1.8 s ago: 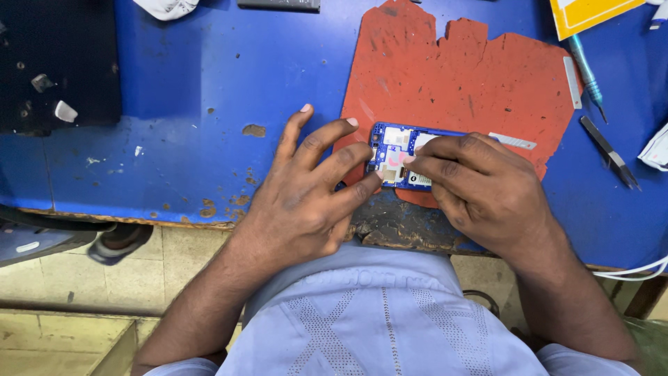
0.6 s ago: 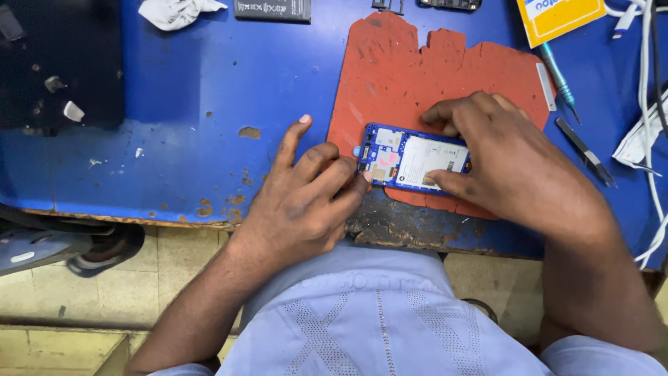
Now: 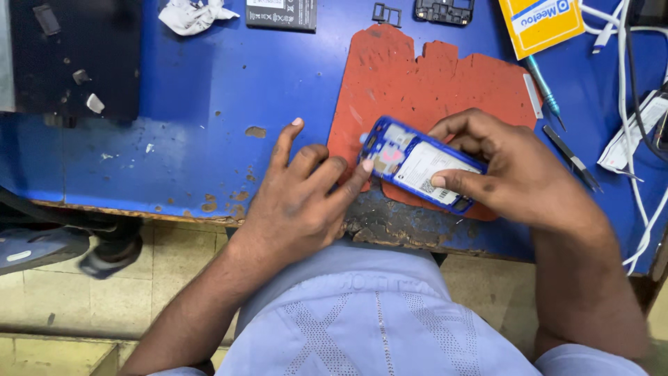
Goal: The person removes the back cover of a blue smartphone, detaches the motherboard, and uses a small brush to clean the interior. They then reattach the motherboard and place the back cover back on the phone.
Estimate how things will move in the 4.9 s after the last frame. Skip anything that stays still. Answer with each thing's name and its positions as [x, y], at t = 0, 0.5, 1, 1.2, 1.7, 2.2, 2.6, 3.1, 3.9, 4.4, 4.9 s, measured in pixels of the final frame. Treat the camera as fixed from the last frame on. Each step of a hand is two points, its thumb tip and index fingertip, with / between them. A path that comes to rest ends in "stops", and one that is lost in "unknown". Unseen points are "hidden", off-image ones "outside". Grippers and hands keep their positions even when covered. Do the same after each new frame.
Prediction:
blue smartphone with open back: [423, 166] [406, 166] [391, 161] [401, 178] [390, 184] [388, 181] [386, 180] [388, 182] [403, 201] [398, 201] [389, 199]
left hand: [344, 196]/[368, 163] [373, 180]/[356, 83] [402, 170]/[427, 137] [409, 182]/[422, 145] [386, 177]/[411, 145] [387, 169]/[412, 139] [387, 170]/[407, 132] [389, 173]/[408, 144] [406, 193]/[430, 170] [400, 192]/[420, 171] [391, 190]/[413, 171]
right hand: [434, 181]/[432, 138] [413, 189]/[432, 148] [416, 177]/[446, 151] [416, 171]/[413, 152] [400, 188]/[399, 172] [449, 165]/[449, 147] [426, 170]/[420, 153] [435, 176]/[433, 166] [418, 162]/[422, 137] [407, 159]/[409, 128] [396, 156]/[383, 108]

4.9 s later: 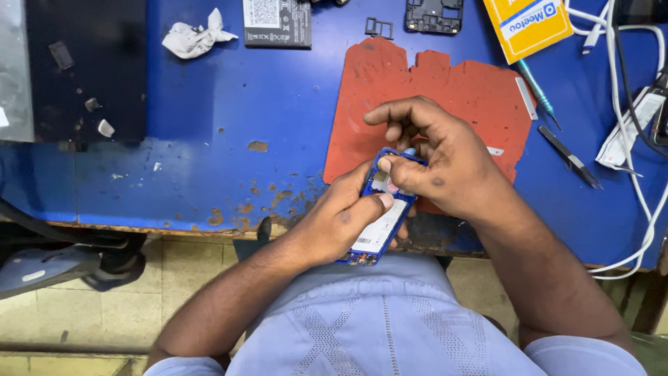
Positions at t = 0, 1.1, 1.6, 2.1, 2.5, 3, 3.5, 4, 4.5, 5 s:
blue smartphone with open back: [384, 208] [360, 196] [368, 201] [368, 202] [373, 203] [369, 196] [368, 197] [344, 198] [332, 193] [357, 196]
motherboard with copper shields: outside outside outside outside outside outside outside outside outside [440, 3]
left hand: [385, 199]/[406, 180] [354, 185]/[382, 150] [365, 190]/[389, 158] [369, 192]/[389, 163] [372, 193]/[385, 160] [356, 164]/[358, 164] [353, 163]/[347, 164] [333, 156]/[332, 160] [312, 147]/[319, 140] [338, 154]/[342, 151]
right hand: [389, 166]/[374, 122] [339, 44]/[345, 1] [368, 157]/[351, 111] [372, 156]/[358, 124] [374, 161]/[363, 147] [377, 158]/[370, 142] [369, 163]/[364, 142] [361, 98]/[356, 73] outside [493, 10]/[457, 15]

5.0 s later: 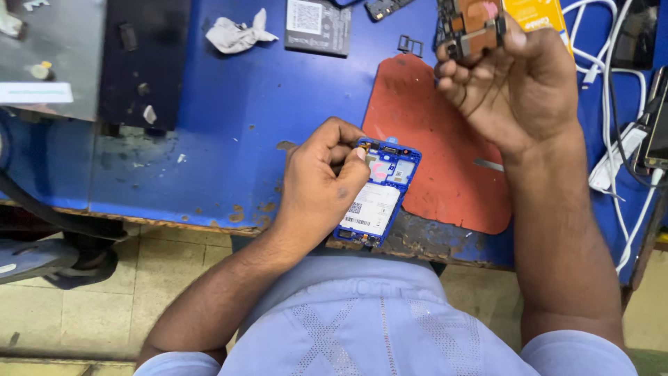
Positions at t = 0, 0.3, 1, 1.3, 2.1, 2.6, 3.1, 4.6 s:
blue smartphone with open back: [376, 193] [387, 190] [391, 184] stops
motherboard with copper shields: [473, 25] [491, 82] [412, 147] [407, 149] [402, 151] [399, 153] [402, 152] [452, 132]
left hand: [361, 152]/[365, 149] [372, 148]/[373, 147] [376, 144]/[376, 144] [376, 144]/[377, 143] [372, 145]/[374, 144] [373, 147]/[382, 139] [381, 165]/[385, 135] [381, 176]/[386, 116]
right hand: [515, 37]/[481, 38] [528, 112]/[503, 93] [424, 170]/[432, 138] [425, 176]/[428, 144] [423, 178]/[423, 147] [422, 178]/[417, 147] [422, 179]/[420, 145] [466, 132]/[474, 114]

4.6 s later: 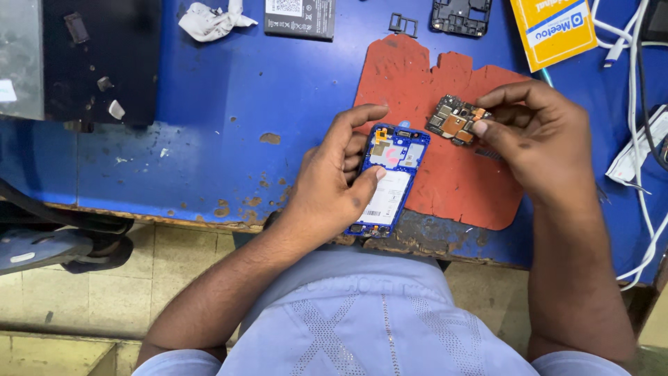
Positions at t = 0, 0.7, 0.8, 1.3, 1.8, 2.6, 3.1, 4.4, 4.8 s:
blue smartphone with open back: [387, 182] [400, 163] [412, 165] [413, 171] [422, 170] stops
black and white glue tube: [637, 149] [637, 149] [637, 149] [637, 149] [637, 149] [637, 149] outside [449, 216] [489, 197]
small black glue cap with pin: hidden hidden hidden hidden hidden hidden hidden [382, 226] [334, 179]
left hand: [377, 172]/[380, 107] [387, 176]/[358, 119] [370, 189]/[348, 127] [322, 177]/[328, 157] [369, 198]/[392, 132] [367, 202]/[385, 129] [373, 196]/[384, 128] [419, 243]/[418, 200] [338, 173]/[332, 172]
right hand: [474, 122]/[484, 101] [395, 210]/[410, 154] [410, 207]/[413, 155] [429, 210]/[416, 169] [427, 209]/[427, 170] outside outside [444, 216]/[434, 196] [478, 192]/[479, 177]

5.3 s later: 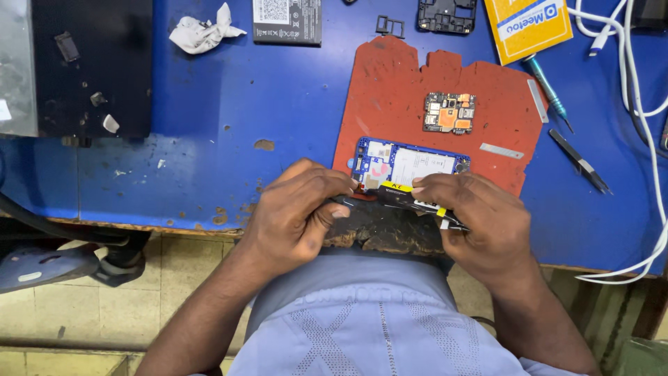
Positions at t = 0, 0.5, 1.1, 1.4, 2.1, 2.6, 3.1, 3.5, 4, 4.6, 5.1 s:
black and white glue tube: [417, 203] [415, 203] [492, 178] [504, 171] [469, 175] [466, 174] [482, 199] [574, 153] [604, 110] [593, 117] [593, 117]
small black glue cap with pin: [344, 201] [346, 202] [351, 212] [362, 202] [394, 175] [393, 172] [397, 182] [493, 116] [580, 59] stops
left hand: [351, 206]/[346, 189] [353, 208]/[349, 192] [355, 220]/[359, 198] [356, 187]/[363, 165] [397, 182]/[397, 166] [395, 177]/[394, 164] [402, 182]/[386, 178] [390, 188]/[376, 154] [327, 192]/[337, 177] [341, 208]/[352, 184] [342, 210]/[351, 184]
right hand: [439, 207]/[426, 191] [443, 211]/[418, 191] [488, 177]/[498, 168] [509, 176]/[508, 159] [468, 177]/[468, 154] [465, 177]/[467, 153] [461, 200]/[495, 184] [561, 143]/[603, 135] [613, 148]/[628, 131] [381, 214]/[365, 196] [378, 212]/[362, 196]

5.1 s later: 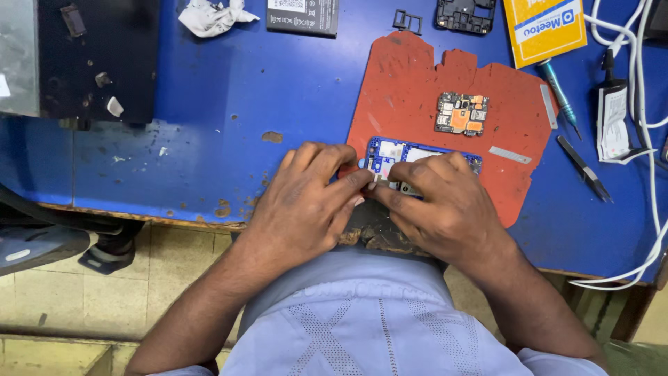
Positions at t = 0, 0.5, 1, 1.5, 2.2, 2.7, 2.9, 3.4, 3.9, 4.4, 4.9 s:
left hand: [354, 203]/[365, 177] [347, 202]/[364, 174] [349, 203]/[368, 175] [368, 193]/[375, 152] [371, 192]/[380, 144] [365, 192]/[382, 140] [359, 191]/[383, 140] [362, 188]/[379, 136] [366, 187]/[380, 138] stops
right hand: [390, 207]/[376, 190] [392, 207]/[371, 188] [408, 201]/[393, 186] [429, 187]/[417, 182] [420, 191]/[409, 186] [422, 189]/[411, 184] [424, 192]/[417, 186] [528, 177]/[512, 160] [533, 212]/[529, 197] [554, 222]/[538, 200] [527, 213]/[519, 209]

